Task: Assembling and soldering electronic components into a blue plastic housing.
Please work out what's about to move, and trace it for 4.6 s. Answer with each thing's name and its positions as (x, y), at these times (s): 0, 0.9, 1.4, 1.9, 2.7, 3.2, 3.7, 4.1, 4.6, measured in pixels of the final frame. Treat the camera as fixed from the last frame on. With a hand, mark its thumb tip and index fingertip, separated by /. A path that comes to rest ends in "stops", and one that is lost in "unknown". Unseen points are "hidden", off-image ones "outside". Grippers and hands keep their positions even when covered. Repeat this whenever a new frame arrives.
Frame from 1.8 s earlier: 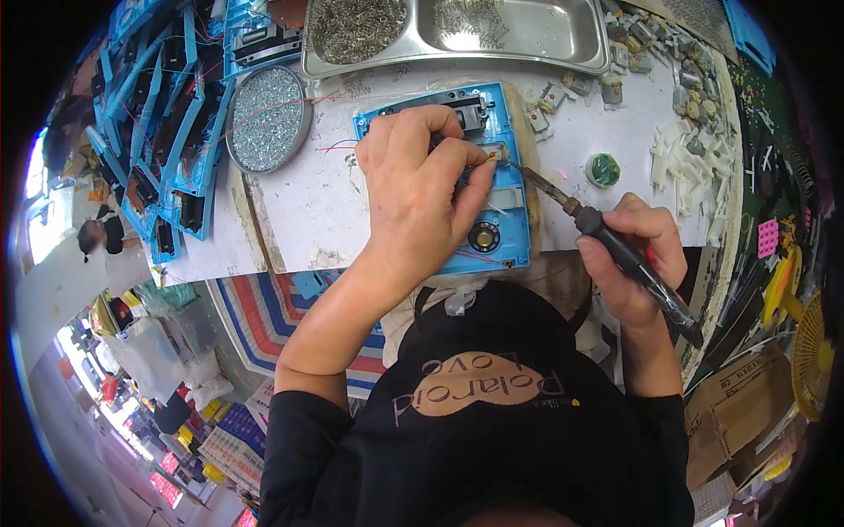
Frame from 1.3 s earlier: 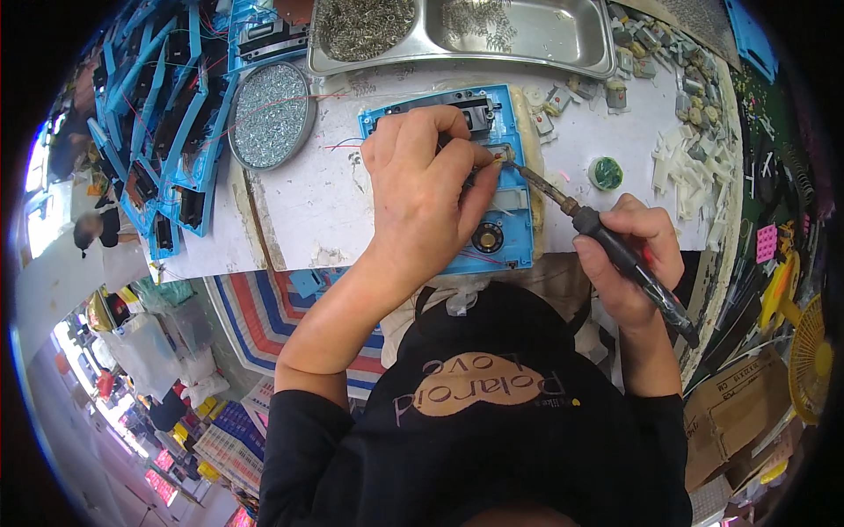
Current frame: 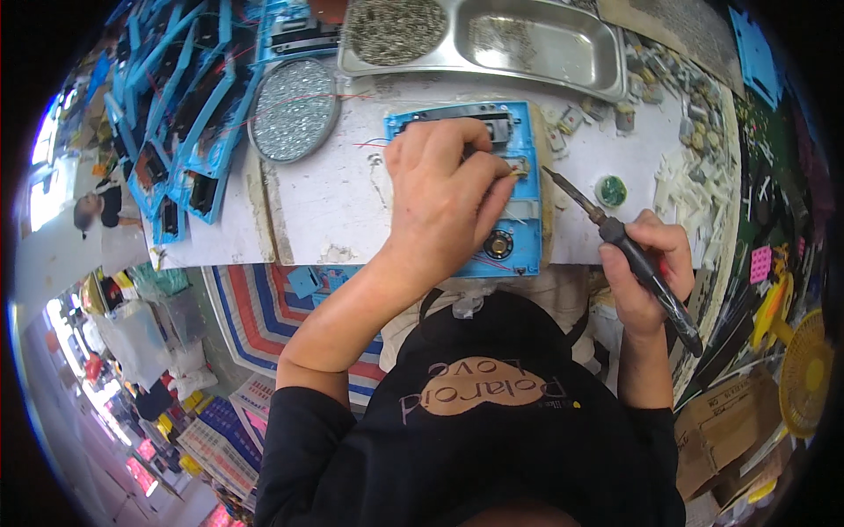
black-handled soldering iron: (628, 246) (660, 217) (621, 241) (617, 241) (615, 240) (616, 241) (604, 244) (602, 252) (624, 244)
left hand: (503, 185)/(503, 174) (517, 174)/(511, 172) (501, 177)/(504, 166) stops
right hand: (606, 248)/(632, 229) (651, 220)/(665, 210) (596, 240)/(623, 220) (592, 243)/(617, 219) (591, 243)/(617, 221) (590, 244)/(619, 220) (580, 244)/(604, 224) (573, 243)/(587, 231) (591, 240)/(615, 224)

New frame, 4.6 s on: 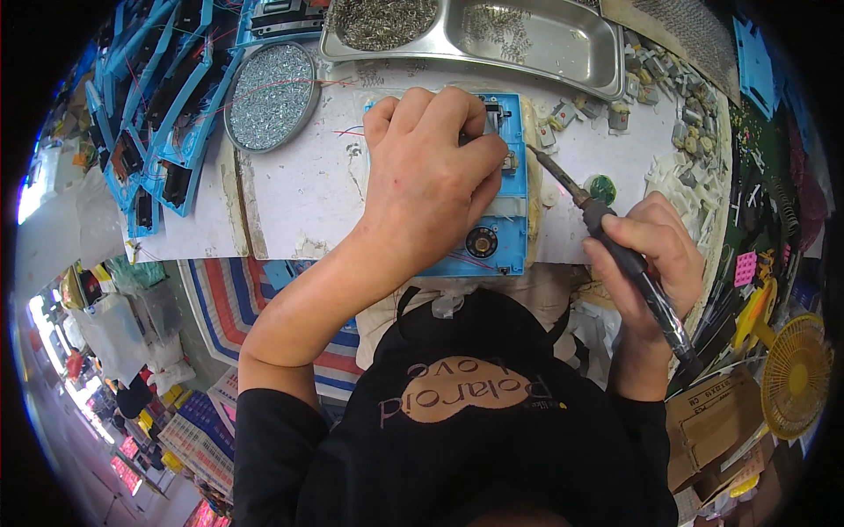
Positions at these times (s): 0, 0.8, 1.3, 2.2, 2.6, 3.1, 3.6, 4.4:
black-handled soldering iron: (617, 244) (613, 240) (613, 233) (566, 105) (495, 100) (563, 135) (574, 231) (551, 232)
left hand: (486, 169)/(495, 156) (487, 167)/(494, 154) (487, 173)/(497, 150) (451, 148)/(440, 142) (451, 148)/(439, 136) (448, 155)/(437, 150) stops
right hand: (582, 238)/(609, 224) (582, 237)/(609, 211) (584, 239)/(618, 216) (522, 159)/(557, 70) (453, 143)/(461, 55) (517, 163)/(551, 103) (552, 243)/(575, 209) (531, 232)/(530, 214)

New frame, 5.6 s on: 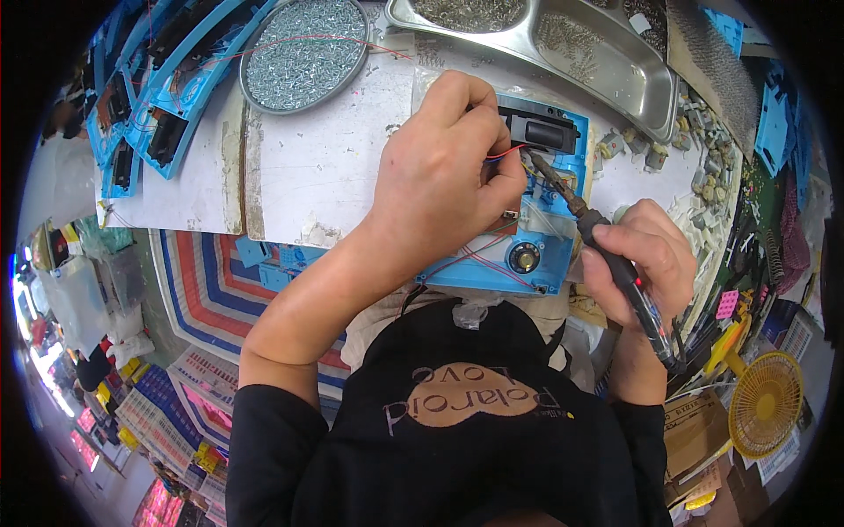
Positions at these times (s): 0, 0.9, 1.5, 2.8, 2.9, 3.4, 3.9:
black-handled soldering iron: (608, 250) (623, 263) (626, 261) (607, 254) (607, 254) (612, 256) (616, 258)
right hand: (587, 245)/(601, 225) (599, 263)/(623, 243) (602, 264)/(626, 243) (584, 250)/(603, 228) (584, 251)/(603, 230) (590, 255)/(610, 234) (593, 258)/(615, 238)

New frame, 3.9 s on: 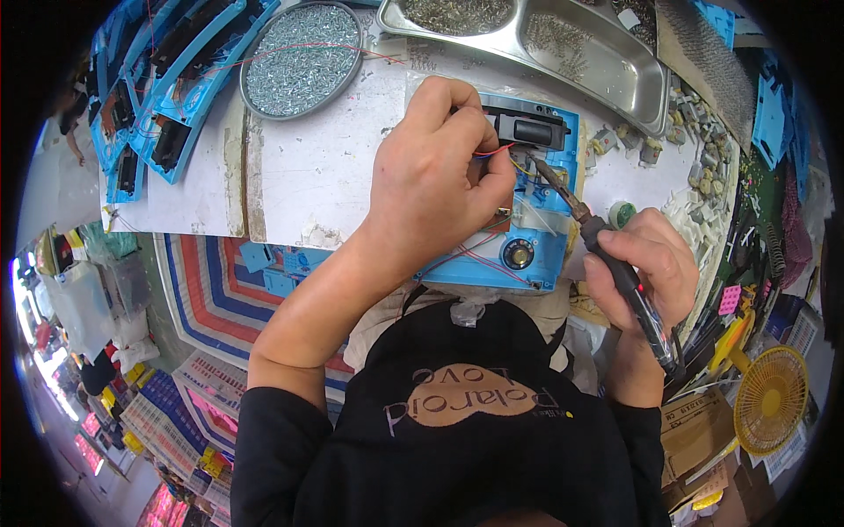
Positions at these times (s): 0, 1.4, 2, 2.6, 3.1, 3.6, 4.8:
black-handled soldering iron: (609, 252) (635, 225) (655, 315) (617, 305) (620, 307) (623, 312) (763, 345)
left hand: (492, 152)/(484, 144) (522, 221)/(537, 216) (514, 224)/(523, 218) (507, 232)/(519, 227) (507, 233)/(523, 226) (505, 235)/(522, 231) (484, 241)/(503, 233)
right hand: (586, 253)/(607, 231) (612, 240)/(639, 195) (642, 326)/(664, 301) (601, 314)/(620, 293) (605, 317)/(625, 294) (613, 324)/(633, 300) (766, 354)/(767, 353)

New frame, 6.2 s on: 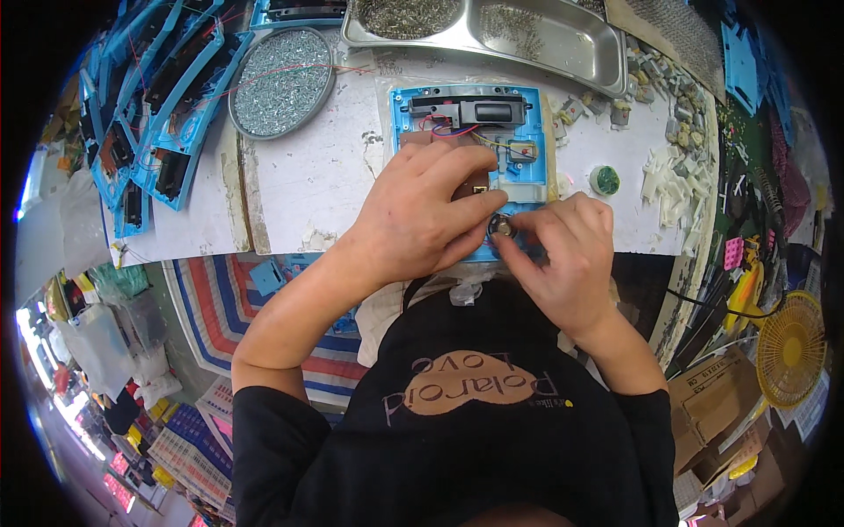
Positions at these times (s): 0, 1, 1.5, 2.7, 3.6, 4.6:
blue plastic housing cover: hidden hidden hidden hidden (497, 154) (472, 169)
left hand: (473, 215)/(501, 196) (469, 185)/(503, 159) (486, 176)/(512, 149) (517, 129)/(541, 114) (470, 199)/(409, 99) (393, 221)/(390, 169)
right hand: (505, 236)/(519, 228) (528, 153)/(553, 156) (544, 153)/(559, 153) unknown

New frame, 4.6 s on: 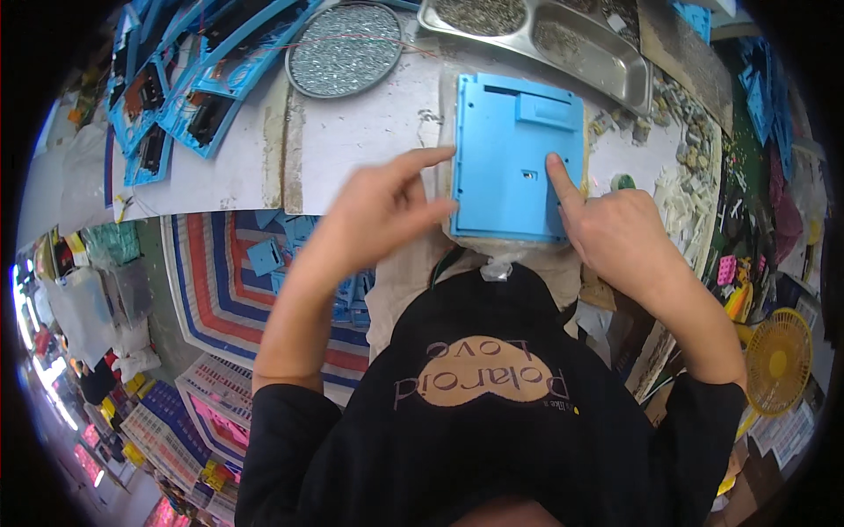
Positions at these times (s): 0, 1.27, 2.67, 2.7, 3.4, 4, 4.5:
left hand: (440, 196)/(442, 148) (352, 103)/(356, 99) (473, 109)/(446, 114) (475, 110)/(444, 112) (462, 109)/(437, 122) (392, 71)/(369, 78) (335, 70)/(330, 71)
right hand: (567, 216)/(548, 156) (537, 34)/(545, 37) (616, 153)/(624, 162) (615, 159)/(623, 168) (570, 174)/(577, 161) (606, 159)/(612, 147) (359, 55)/(356, 50)

